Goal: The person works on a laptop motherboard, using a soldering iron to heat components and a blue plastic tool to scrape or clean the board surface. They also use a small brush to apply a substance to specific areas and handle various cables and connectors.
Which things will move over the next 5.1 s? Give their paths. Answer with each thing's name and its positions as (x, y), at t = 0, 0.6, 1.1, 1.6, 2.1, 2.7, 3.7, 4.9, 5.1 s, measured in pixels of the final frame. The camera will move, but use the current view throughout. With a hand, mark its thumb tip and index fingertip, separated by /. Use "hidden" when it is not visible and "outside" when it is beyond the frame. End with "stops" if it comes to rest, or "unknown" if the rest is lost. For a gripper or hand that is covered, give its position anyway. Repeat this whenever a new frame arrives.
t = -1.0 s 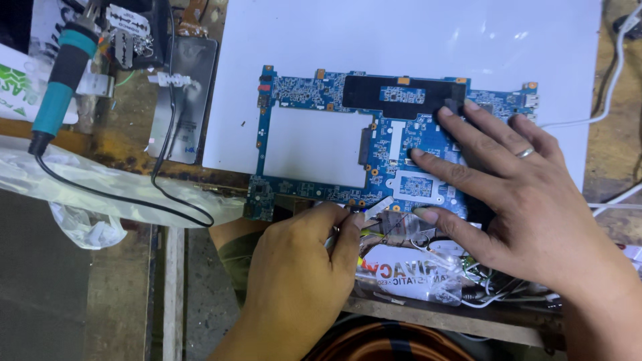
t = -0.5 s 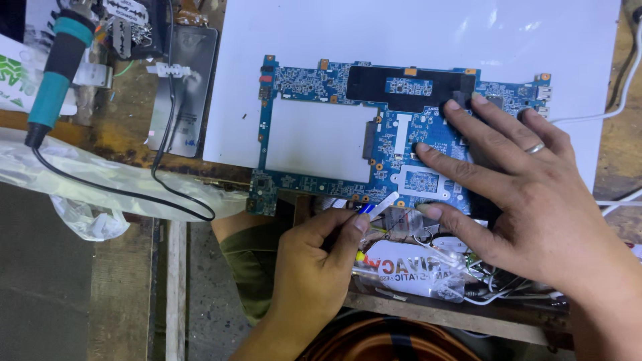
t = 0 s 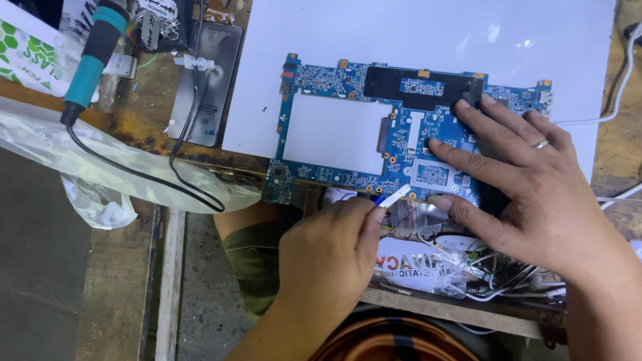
small metal scraper blade: (392, 199) (398, 196) (397, 195) (397, 195) (403, 193) (403, 191) (399, 185) (414, 184) (374, 226)
left hand: (382, 215)/(371, 214) (387, 224)/(382, 212) (390, 215)/(375, 224) (389, 209)/(380, 225) (395, 208)/(393, 224) (400, 206)/(392, 223) (392, 201)/(394, 222) (409, 204)/(396, 220) (364, 249)/(358, 261)

